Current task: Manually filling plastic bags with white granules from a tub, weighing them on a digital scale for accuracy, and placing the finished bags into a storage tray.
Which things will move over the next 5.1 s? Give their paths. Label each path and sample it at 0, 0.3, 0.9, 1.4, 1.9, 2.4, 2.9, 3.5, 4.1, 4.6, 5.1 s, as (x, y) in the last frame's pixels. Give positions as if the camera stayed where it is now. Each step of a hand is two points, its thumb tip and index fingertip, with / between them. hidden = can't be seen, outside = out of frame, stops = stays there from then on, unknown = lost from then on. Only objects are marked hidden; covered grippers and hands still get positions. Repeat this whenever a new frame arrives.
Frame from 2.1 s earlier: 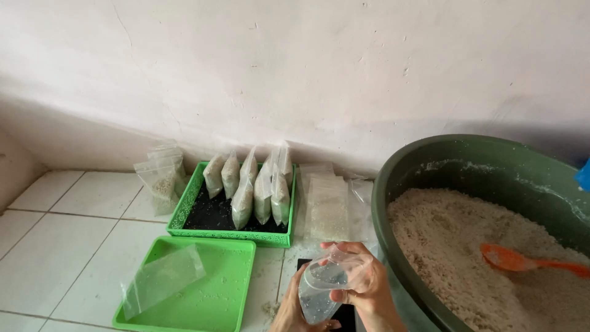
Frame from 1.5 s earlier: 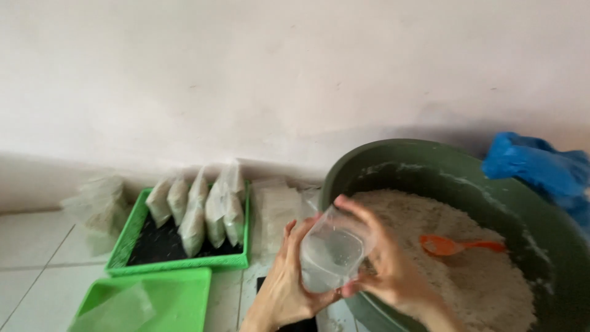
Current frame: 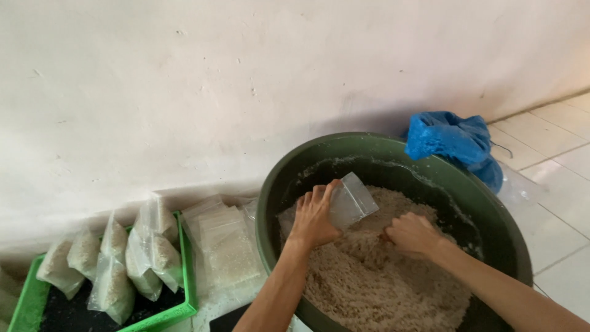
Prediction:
clear plastic zip bag: (339, 206) (341, 210) (347, 214) (353, 214) (353, 204) (343, 199) (343, 200) (342, 200) (345, 203) (345, 201) (343, 198)
orange plastic scoop: (387, 237) (399, 251) (427, 206) (409, 189) (386, 168) (407, 221) (403, 265) (421, 214) (392, 173) (407, 158) (453, 240)
left hand: (334, 232)/(337, 181) (336, 236)/(342, 184) (339, 245)/(354, 190) (344, 245)/(357, 184) (350, 235)/(343, 181) (352, 226)/(334, 166) (350, 228)/(333, 168) (358, 223)/(330, 176) (350, 230)/(333, 176) (352, 230)/(330, 182) (345, 228)/(325, 177)
right hand: (400, 234)/(403, 237) (413, 252)/(421, 254) (443, 205)/(468, 219) (419, 181)/(434, 188) (396, 154)/(411, 175) (419, 219)/(424, 224) (411, 266)/(427, 268) (434, 206)/(449, 227) (418, 156)/(419, 164) (409, 163)/(410, 173) (447, 250)/(453, 253)

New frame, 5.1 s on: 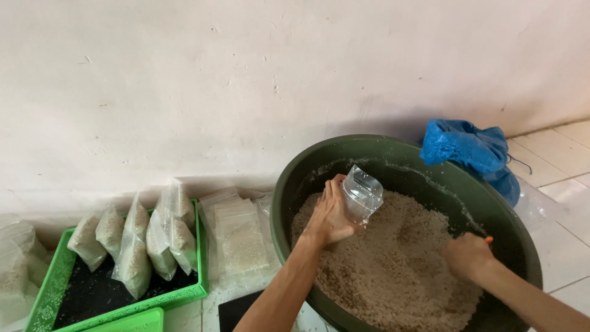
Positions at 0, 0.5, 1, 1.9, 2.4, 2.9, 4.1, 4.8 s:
orange plastic scoop: (466, 251) (440, 276) (426, 240) (384, 176) (401, 217) (384, 275) (407, 159) (413, 176)
right hand: (459, 259)/(465, 262) (456, 272)/(462, 269) (446, 240)/(458, 250) (393, 187)/(402, 187) (420, 220)/(420, 224) (397, 270)/(412, 276) (434, 161)/(421, 162) (436, 185)/(437, 177)

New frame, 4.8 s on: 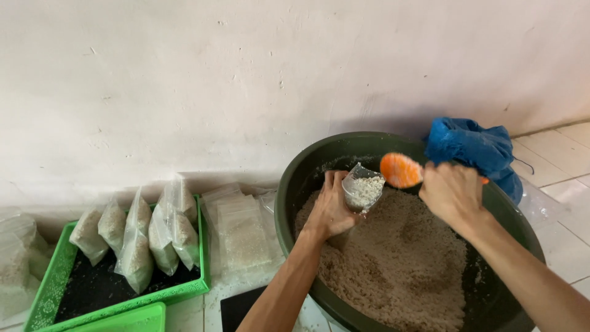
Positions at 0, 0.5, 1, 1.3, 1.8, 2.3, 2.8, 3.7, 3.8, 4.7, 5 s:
clear plastic zip bag: (358, 196) (353, 194) (356, 195) (357, 195) (358, 195) (356, 196) (352, 195) (356, 194) (355, 195) (354, 199) (351, 210)
orange plastic scoop: (416, 173) (391, 251) (410, 267) (434, 209) (407, 151) (416, 150) (384, 257) (422, 162) (409, 161) (399, 214) (394, 235)
left hand: (360, 216)/(346, 172) (363, 207)/(343, 173) (358, 213)/(344, 175) (364, 216)/(342, 175) (363, 212)/(347, 177) (359, 212)/(344, 180) (355, 208)/(336, 174) (361, 207)/(336, 174) (360, 209)/(338, 178) (372, 208)/(349, 175) (367, 214)/(347, 180)
right hand: (439, 183)/(440, 175) (411, 253)/(413, 258) (415, 264)/(423, 283) (448, 200)/(464, 224) (417, 146)/(428, 160) (423, 164)/(423, 176) (406, 260)/(408, 261) (441, 166)/(436, 168) (419, 173)/(428, 178) (357, 252)/(360, 201) (361, 253)/(343, 225)

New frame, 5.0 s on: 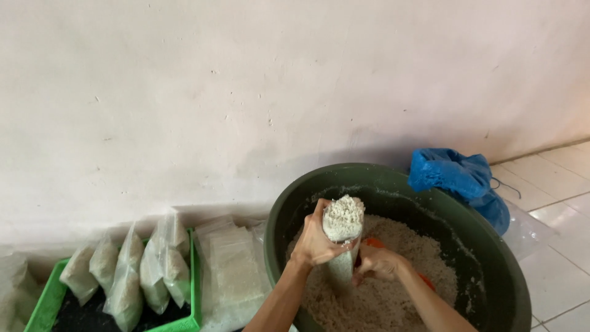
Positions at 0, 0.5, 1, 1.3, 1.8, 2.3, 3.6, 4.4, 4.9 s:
clear plastic zip bag: (342, 235) (350, 224) (365, 205) (371, 206) (365, 211) (366, 210) (357, 214) (348, 226) (375, 195)
left hand: (355, 240)/(335, 206) (368, 239)/(330, 187) (369, 269)/(351, 222) (368, 256)/(353, 224) (368, 264)/(353, 215) (361, 257)/(345, 218) (323, 234)/(325, 220) (325, 243)/(328, 219) (321, 231)/(319, 213)
right hand: (354, 278)/(336, 249) (342, 264)/(343, 235) (345, 239)/(356, 211) (352, 236)/(359, 217) (347, 233)/(358, 214) (337, 236)/(357, 208) (345, 234)/(357, 208) (337, 246)/(343, 213) (358, 201)/(383, 181)

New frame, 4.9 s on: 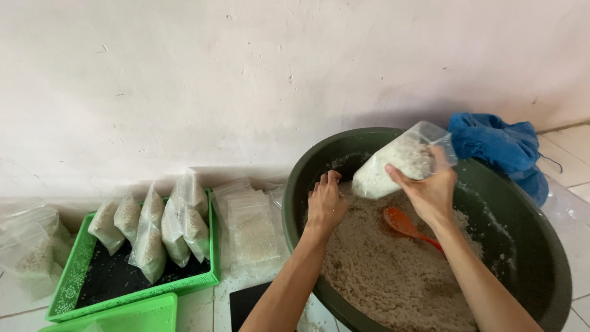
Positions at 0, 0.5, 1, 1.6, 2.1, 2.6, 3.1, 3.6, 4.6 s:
clear plastic zip bag: (401, 162) (370, 196) (387, 169) (393, 177) (393, 180) (401, 177) (406, 176) (418, 188) (422, 184)
left hand: (338, 199)/(338, 181) (350, 220)/(349, 190) (375, 215)/(367, 182) (385, 213)/(375, 191) (381, 207)/(377, 183) (378, 216)/(376, 189) (349, 207)/(357, 196) (352, 215)/(382, 194) (352, 211)/(352, 214)
right hand: (382, 168)/(411, 148) (361, 206)/(376, 182) (380, 223)/(390, 160) (374, 201)/(389, 168) (375, 191)/(393, 168) (375, 200)/(398, 164) (412, 199)/(417, 165) (423, 191)/(404, 168) (426, 189)/(416, 167)

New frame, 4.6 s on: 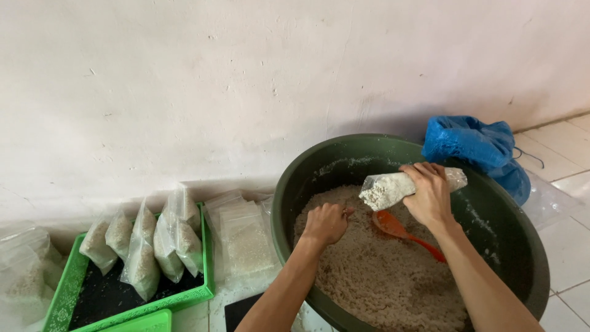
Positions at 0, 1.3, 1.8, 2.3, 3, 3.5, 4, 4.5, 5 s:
clear plastic zip bag: (407, 186) (403, 188) (403, 183) (392, 182) (354, 198) (373, 178) (363, 191) (384, 175) (394, 171)
left hand: (342, 216)/(342, 219) (353, 219)/(370, 206) (357, 224)/(360, 188) (371, 229)/(365, 171) (325, 211)/(332, 192) (320, 194)/(327, 165) (345, 229)/(339, 176) (356, 221)/(354, 194) (363, 206)/(356, 195)
right hand: (412, 191)/(401, 170) (406, 193)/(398, 174) (383, 201)/(405, 176) (361, 193)/(388, 165) (343, 226)/(356, 194) (350, 199)/(371, 171) (346, 208)/(365, 179) (363, 209)/(389, 164) (363, 190)/(401, 153)

